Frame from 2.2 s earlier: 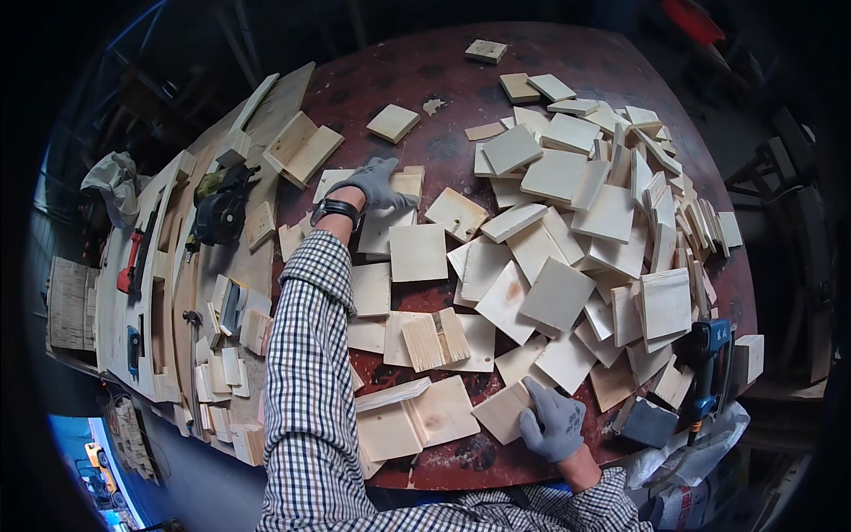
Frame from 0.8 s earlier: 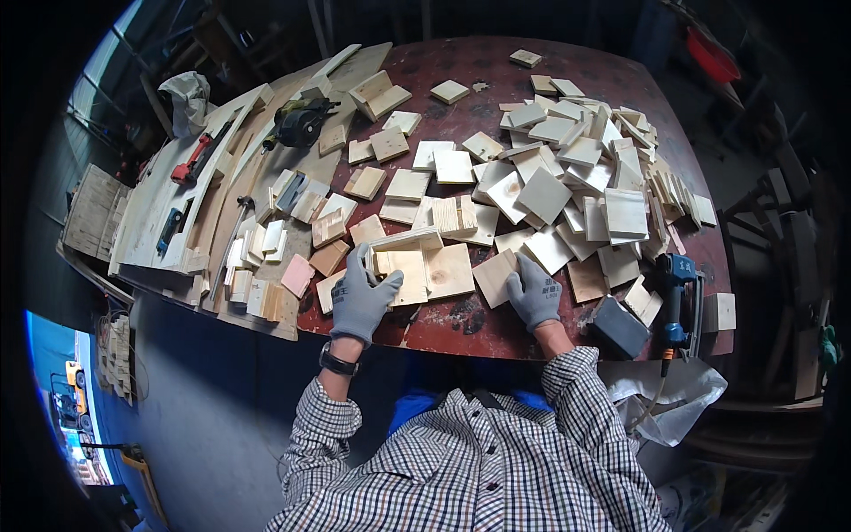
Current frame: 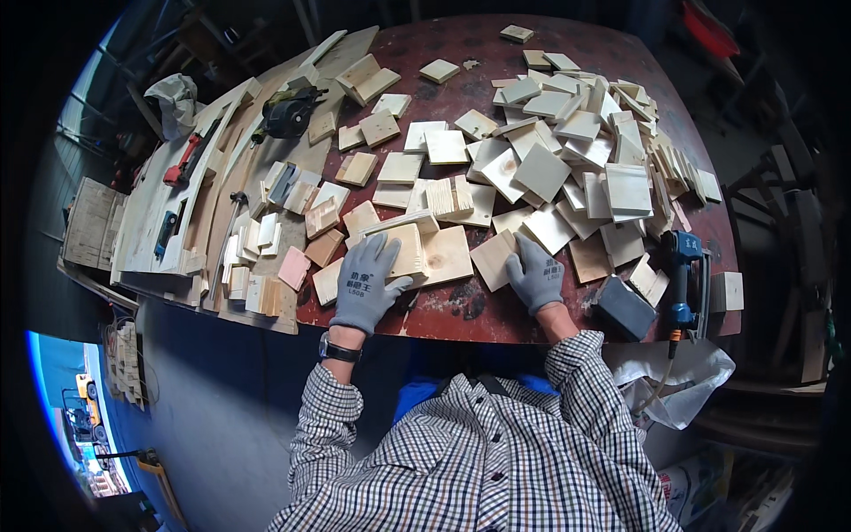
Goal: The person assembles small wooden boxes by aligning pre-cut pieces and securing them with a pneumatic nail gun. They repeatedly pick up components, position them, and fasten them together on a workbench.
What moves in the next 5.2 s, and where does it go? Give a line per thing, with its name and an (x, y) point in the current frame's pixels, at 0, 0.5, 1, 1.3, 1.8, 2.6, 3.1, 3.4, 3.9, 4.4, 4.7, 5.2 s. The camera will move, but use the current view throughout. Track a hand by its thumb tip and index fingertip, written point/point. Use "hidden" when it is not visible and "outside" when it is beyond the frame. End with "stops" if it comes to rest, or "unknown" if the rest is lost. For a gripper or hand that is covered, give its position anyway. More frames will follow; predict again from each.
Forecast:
thick square wooden block: (399, 250) (393, 252) (394, 252) (396, 251) (397, 251) (398, 251) (399, 251) (397, 247) (361, 217) (332, 202) (339, 143) (416, 115)
square pine board with tan grain: (496, 261) (496, 261) (496, 261) (498, 261) (503, 249) (389, 247) (486, 262) (491, 281) stops
left hand: (401, 281)/(390, 240) (399, 280)/(361, 239) (405, 280)/(380, 246) (405, 274)/(382, 246) (413, 278)/(353, 241) (405, 277)/(365, 242) (409, 282)/(386, 226) (395, 268)/(389, 232) (328, 211)/(330, 200) (292, 207)/(294, 193) (315, 159)/(307, 145) (418, 126)/(420, 113)
right hand: (512, 255)/(518, 234) (515, 255)/(520, 234) (519, 254)/(525, 234) (519, 254)/(525, 233) (534, 246)/(535, 224) (408, 250)/(425, 235) (512, 262)/(518, 239) (514, 282)/(520, 260) (511, 283)/(516, 259) (513, 289)/(518, 264) (514, 295)/(518, 269) (515, 300)/(520, 275)

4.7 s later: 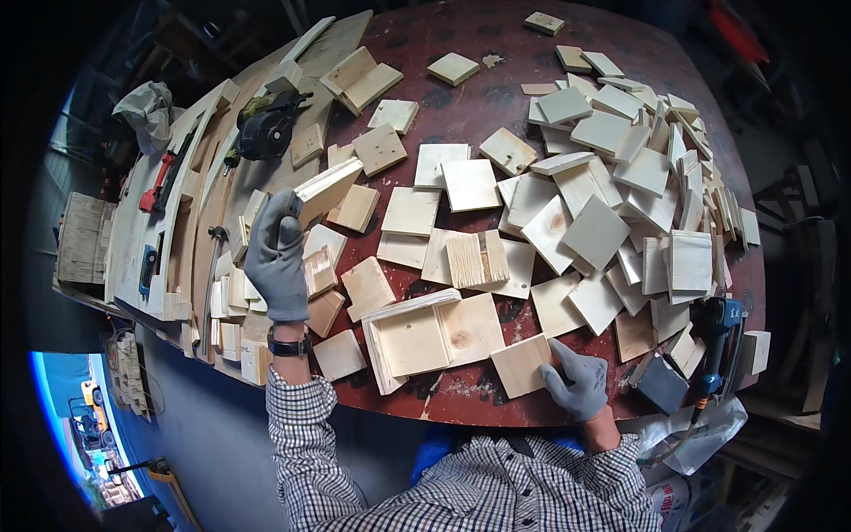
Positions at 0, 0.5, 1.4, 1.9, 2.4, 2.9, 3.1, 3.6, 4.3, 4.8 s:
thick square wooden block: (326, 190) (428, 132) stops
square pine board with tan grain: (524, 366) (524, 366) (524, 366) (524, 366) (524, 366) (519, 363) (511, 378) (409, 328) (412, 325) (403, 317)
pale plywood square: (411, 211) (411, 211) (398, 203) (417, 341) (411, 335) (412, 333) (414, 334) hidden hidden hidden
left hand: (295, 222)/(283, 196) (430, 147)/(433, 130) (378, 217)/(383, 192) (401, 370)/(408, 338) (416, 364)/(399, 336) (430, 361)/(399, 332) (431, 356)/(393, 326) (428, 352)/(390, 314) (421, 348)/(386, 311) (401, 341)/(377, 307)
right hand: (547, 369)/(554, 341) (547, 375)/(555, 347) (546, 371)/(553, 345) (546, 365)/(554, 340) (545, 359)/(552, 333) (541, 357)/(552, 330) (544, 361)/(542, 343) (432, 324)/(447, 302) (455, 366)/(456, 316) (507, 388)/(507, 359)

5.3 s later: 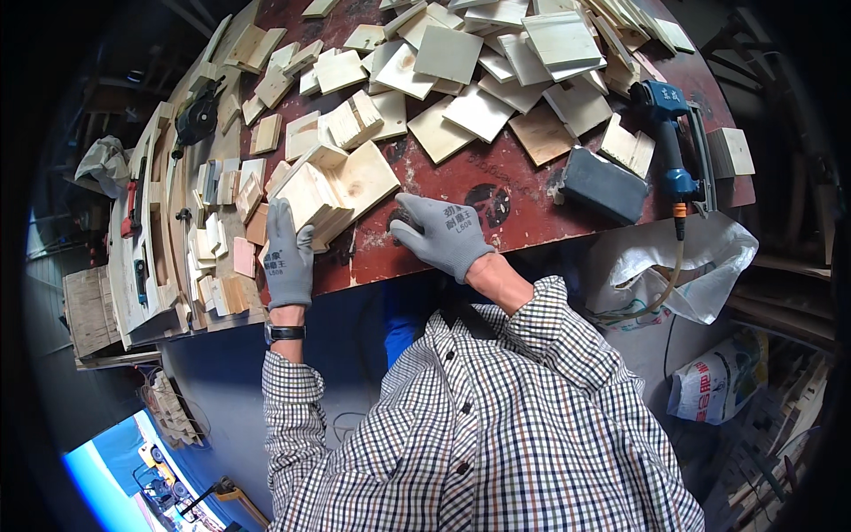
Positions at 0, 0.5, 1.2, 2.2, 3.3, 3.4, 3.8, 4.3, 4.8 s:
blue pneumatic nail gun: (672, 136) (672, 136) (672, 136) (672, 136) (672, 136) (672, 136) (672, 136) (677, 122) (687, 113)
left hand: (307, 225)/(285, 201) (308, 228)/(283, 205) (308, 227)/(282, 204) (326, 216)/(291, 202) (325, 217)/(306, 194) (326, 215)/(308, 192) (320, 222)/(301, 196) (329, 213)/(302, 194) (331, 209)/(303, 190)
right hand: (396, 224)/(398, 198) (342, 210)/(353, 207) (346, 212)/(357, 200) (351, 212)/(342, 168) (336, 218)/(334, 155) (340, 220)/(340, 155) (583, 165)/(593, 127) (673, 151)/(698, 128) (682, 143)/(702, 119)

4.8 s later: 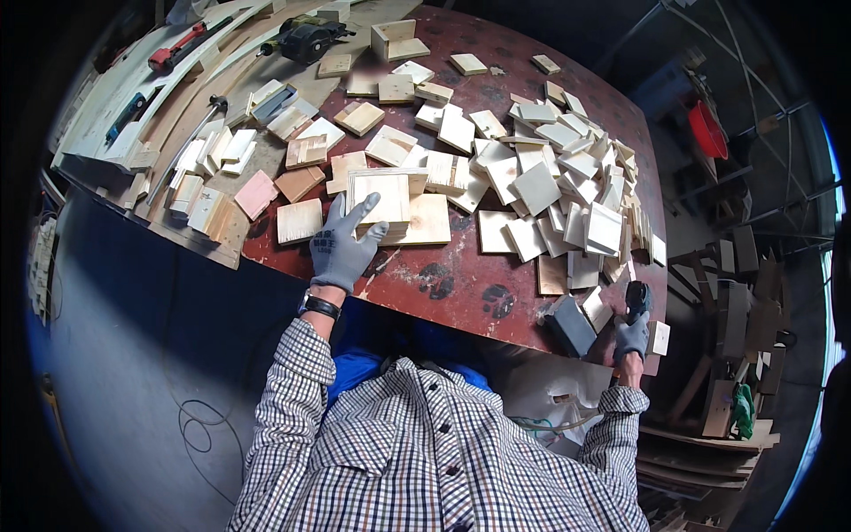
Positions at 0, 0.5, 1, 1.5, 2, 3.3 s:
square pine board with tan grain: (380, 198) (381, 197) (380, 198) (386, 197) (390, 197) (406, 210)
blue pneumatic nail gun: (637, 303) (676, 298) (519, 201) (530, 248) (526, 266) (522, 284)
left hand: (387, 226)/(380, 194) (387, 225)/(377, 195) (387, 223)/(375, 195) (384, 219)/(364, 184) (368, 205)/(355, 179) (368, 228)/(364, 198)
right hand: (623, 320)/(645, 311) (672, 320)/(674, 299) (507, 209)/(509, 206) (518, 265)/(513, 262) (515, 287)/(511, 284) (514, 308)/(503, 297)

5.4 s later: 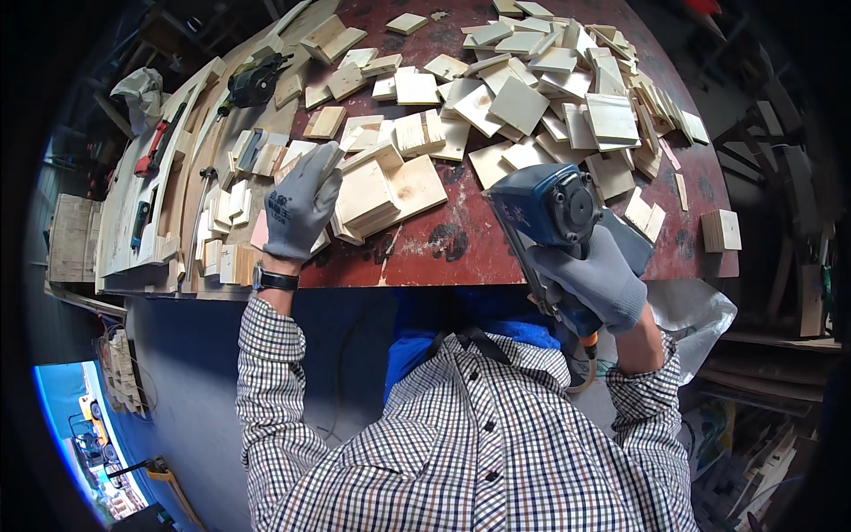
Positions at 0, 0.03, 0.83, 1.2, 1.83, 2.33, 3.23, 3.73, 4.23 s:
pale plywood square: hidden hidden (365, 193) (369, 193) (364, 195) (362, 194) (363, 195) (352, 205) (367, 187)
blue pneumatic nail gun: (549, 239) (549, 238) (484, 188) (430, 164) (397, 155) (392, 155) (384, 154) (375, 189) (462, 183)
left hand: (348, 181)/(346, 150) (358, 189)/(355, 155) (387, 214)/(364, 184) (389, 213)/(356, 184) (388, 212)/(325, 179) (388, 213)/(324, 182) (386, 215)/(324, 183) (390, 213)/(326, 184) (384, 208)/(326, 177)
right hand: (536, 255)/(542, 263) (537, 253)/(543, 262) (473, 209)/(481, 209) (421, 178)/(431, 182) (387, 167)/(404, 169) (382, 176)/(400, 173) (371, 181)/(390, 180) (367, 215)/(384, 206) (450, 204)/(448, 191)

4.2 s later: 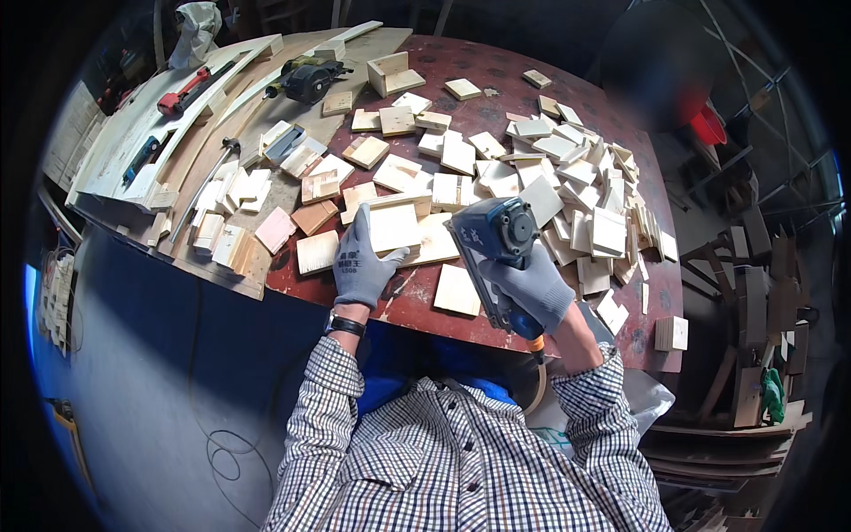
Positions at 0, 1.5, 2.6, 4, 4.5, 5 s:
square pine board with tan grain: (459, 290) (388, 225) (382, 222) (380, 223) (376, 220) (363, 227)
blue pneumatic nail gun: (496, 255) (546, 313) (463, 223) (430, 197) (414, 217) (405, 223)
left hand: (402, 250)/(363, 204) (405, 249)/(402, 209) (394, 243)/(347, 216) (396, 247)/(361, 226) (394, 245)/(361, 224) (385, 244)/(353, 221)
right hand: (485, 269)/(480, 257) (531, 321)/(528, 314) (451, 235)/(450, 235) (418, 211)/(426, 215) (405, 232)/(417, 237) (403, 254)/(411, 253)

